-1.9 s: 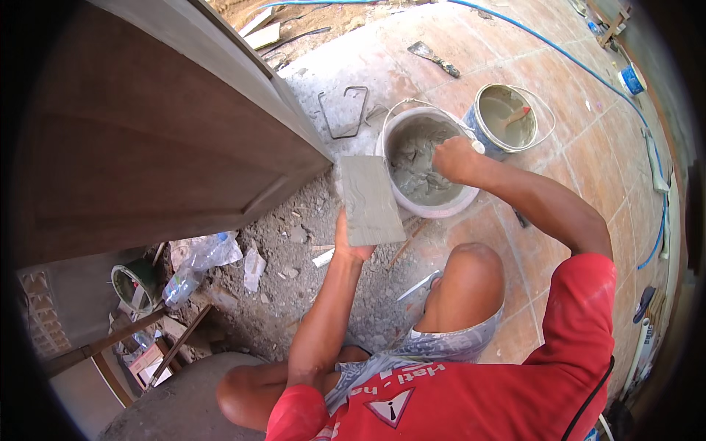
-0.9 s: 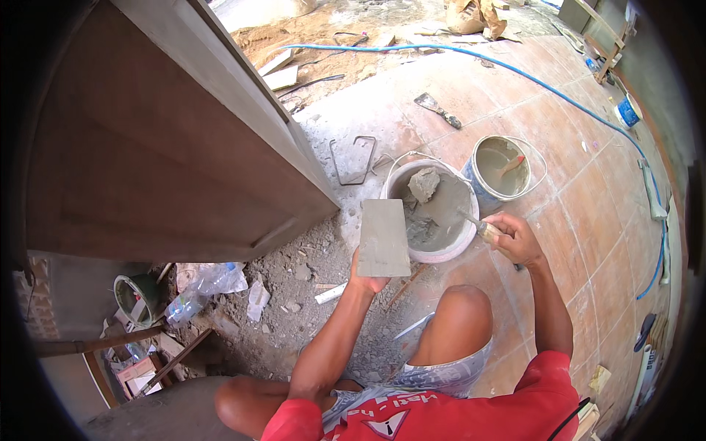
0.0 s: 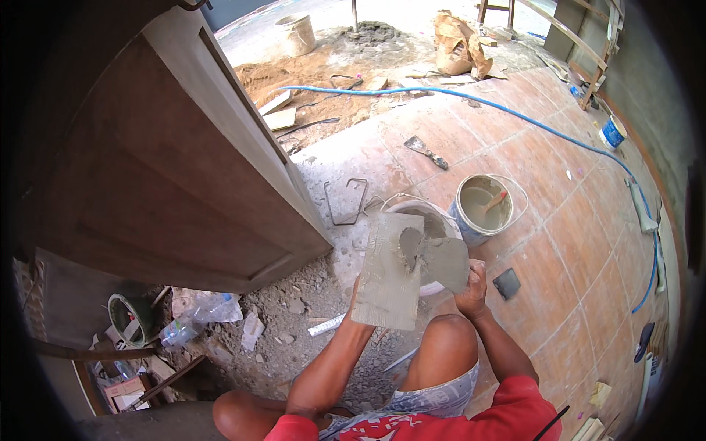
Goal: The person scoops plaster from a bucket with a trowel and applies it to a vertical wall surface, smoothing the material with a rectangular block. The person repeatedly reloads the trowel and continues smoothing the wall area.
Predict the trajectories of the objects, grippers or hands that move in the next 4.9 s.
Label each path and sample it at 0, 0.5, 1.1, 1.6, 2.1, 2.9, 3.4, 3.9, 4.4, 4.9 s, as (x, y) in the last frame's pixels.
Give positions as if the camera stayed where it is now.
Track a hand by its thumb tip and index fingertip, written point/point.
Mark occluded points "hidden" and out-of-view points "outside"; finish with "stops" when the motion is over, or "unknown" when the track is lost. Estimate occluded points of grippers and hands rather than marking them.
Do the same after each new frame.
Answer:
rectangular plastering float with wooden handle: (389, 271) (380, 273) (322, 266) (94, 324) (47, 294) (25, 251) hidden (26, 190) (25, 265) (29, 166)
mortar trowel with wooden handle: (448, 265) (419, 251) (439, 261) (417, 270) stops
left hand: (417, 272)/(403, 243) (393, 261)/(393, 243) (285, 274)/(314, 244) (93, 356)/(70, 324) (43, 314)/(37, 295) unknown
right hand: (453, 280)/(462, 268) (466, 270)/(450, 262) (458, 267)/(456, 258) (411, 240)/(401, 224) (366, 245)/(354, 230) (381, 247)/(371, 235) (376, 250)/(366, 238) (368, 253)/(359, 241) stops

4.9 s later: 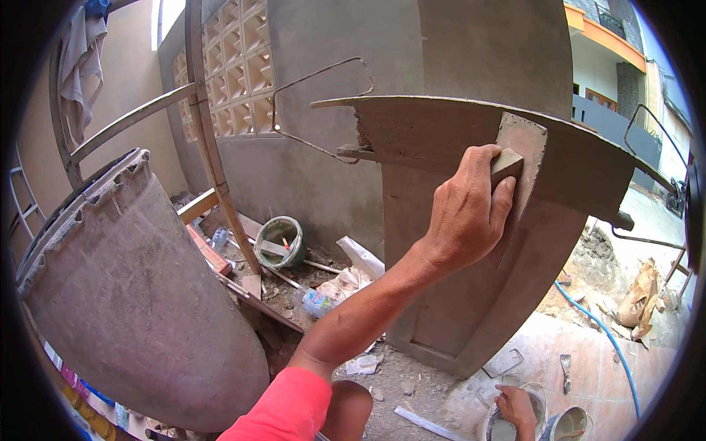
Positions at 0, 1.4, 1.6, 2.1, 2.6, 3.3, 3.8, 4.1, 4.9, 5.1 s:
rectangular plastering float with wooden handle: (515, 165) (366, 146) (348, 132) (529, 150) (402, 150) (498, 134) (554, 240) (498, 265) (611, 216) (629, 157)
left hand: (498, 173)/(487, 147) (355, 138)/(347, 127) (337, 119)/(330, 111) (532, 168)/(516, 144) (395, 141)/(388, 129) (500, 143)/(479, 122) (537, 218)/(560, 195) (470, 254)/(501, 228) (366, 185)/(370, 154) (321, 134)/(321, 113)
right hand: (497, 401)/(498, 389) (502, 405)/(503, 394) (498, 404)/(498, 393) (499, 406)/(500, 395) (501, 407)/(503, 395) (500, 406)/(502, 396) (505, 404)/(507, 392) (493, 364)/(486, 349) (644, 286)/(627, 244) (661, 182)/(642, 161)

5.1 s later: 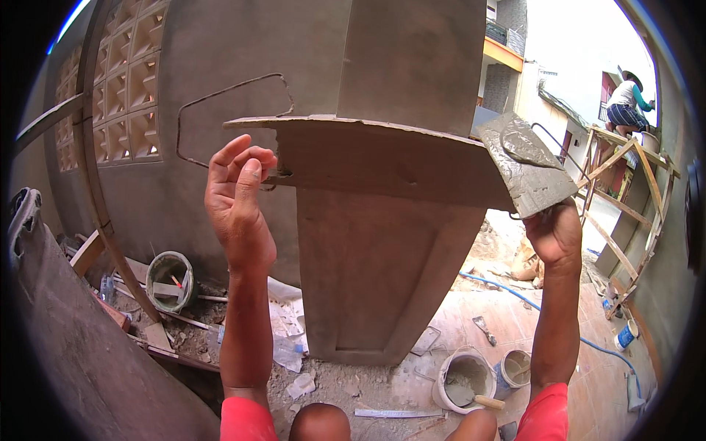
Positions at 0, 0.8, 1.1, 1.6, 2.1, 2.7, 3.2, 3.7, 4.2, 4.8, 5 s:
rectangular plastering float with wooden handle: (526, 165) (405, 115) (352, 110) (497, 147) (478, 182) (421, 170) (432, 72) (467, 165) (450, 174) (391, 155) (452, 166)
left hand: (253, 163)/(248, 137) (214, 140)/(209, 120) (209, 137)/(205, 118) (254, 127)/(254, 106) (343, 108)/(341, 99) (378, 98)/(353, 118) (375, 91)/(345, 123) (369, 97)/(346, 123) (365, 100)/(345, 121) (354, 92)/(344, 98) (357, 94)/(348, 96)
right hand: (555, 180)/(538, 167) (431, 113)/(411, 110) (377, 104)/(357, 103) (526, 178)/(500, 156) (489, 200)/(505, 158) (430, 193)/(440, 147) (450, 70)/(464, 37) (457, 198)/(489, 166) (442, 200)/(472, 169) (394, 199)/(425, 156) (446, 197)/(476, 164)

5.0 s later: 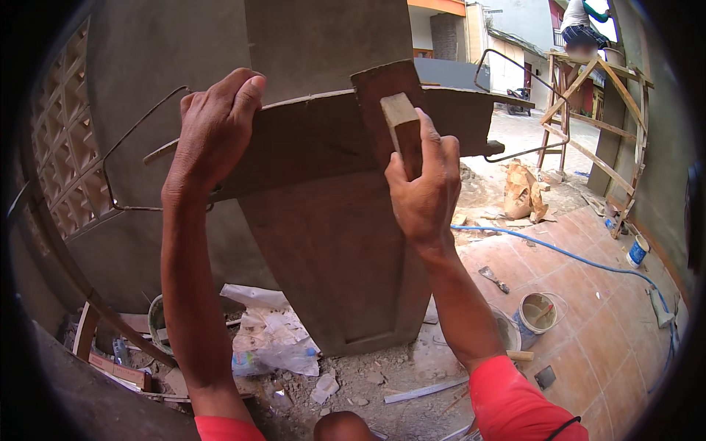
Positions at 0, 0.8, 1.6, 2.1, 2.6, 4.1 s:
rectangular plastering float with wooden handle: (397, 121) (305, 141) (502, 147) (382, 128) (465, 129) (249, 161)
left hand: (257, 77)/(255, 84) (199, 73)/(215, 61) (149, 307)/(137, 236) (167, 314)/(153, 263) (182, 321)/(162, 267) (137, 393)/(106, 353)
right hand: (401, 158)/(424, 111) (312, 184)/(340, 135) (504, 167)/(508, 147) (392, 170)/(419, 142) (470, 149)/(491, 131) (259, 194)/(275, 156)

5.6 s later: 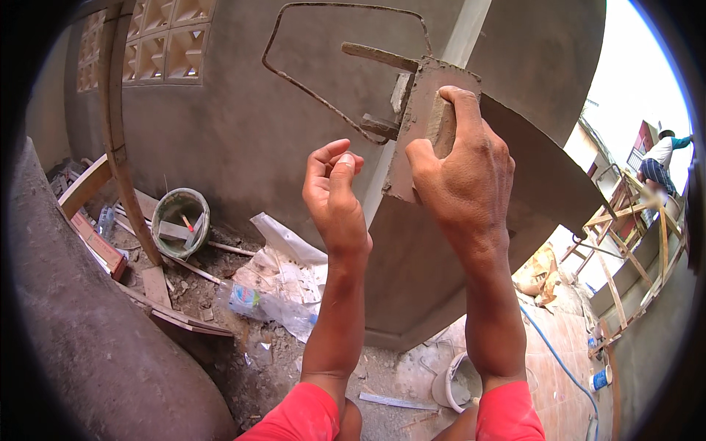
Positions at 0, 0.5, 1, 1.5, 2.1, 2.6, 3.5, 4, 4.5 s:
rectangular plastering float with wooden handle: (434, 123) (509, 51) (512, 127) (442, 137) (490, 181) (430, 93) (492, 159) (471, 161) (443, 125)
left hand: (344, 156)/(346, 143) (346, 157)/(347, 142) (350, 156)/(350, 139) (344, 155)/(344, 140) (317, 157)/(316, 140) (310, 162)/(309, 140) (301, 162)/(300, 138) (333, 152)/(332, 135) (350, 156)/(349, 137)
right hand: (432, 141)/(451, 97) (524, 31)/(533, 7) (531, 158)/(543, 109) (479, 178)/(463, 131) (481, 212)/(512, 166) (426, 139)/(430, 88) (502, 184)/(520, 138) (439, 173)/(490, 136) (415, 146)/(454, 112)

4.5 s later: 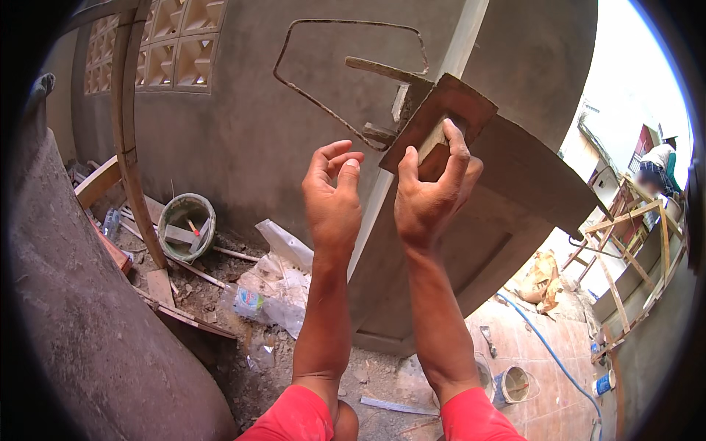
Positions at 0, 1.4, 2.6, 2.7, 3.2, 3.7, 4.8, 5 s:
rectangular plastering float with wooden handle: (438, 132) (427, 138) (414, 108) (433, 109) (579, 200) (521, 213) (431, 105) (467, 117)
left hand: (353, 161)/(352, 144) (359, 160)/(363, 140) (324, 160)/(323, 134) (325, 161)/(325, 135) (334, 162)/(334, 131) (319, 164)/(319, 130) (286, 182)/(277, 140) (293, 181)/(285, 139)
right hand: (413, 153)/(448, 119) (444, 179)/(423, 152) (396, 148)/(405, 103) (421, 148)/(429, 106) (574, 210)/(594, 189) (549, 222)/(549, 188) (406, 134)/(419, 114) (445, 144)/(456, 120)

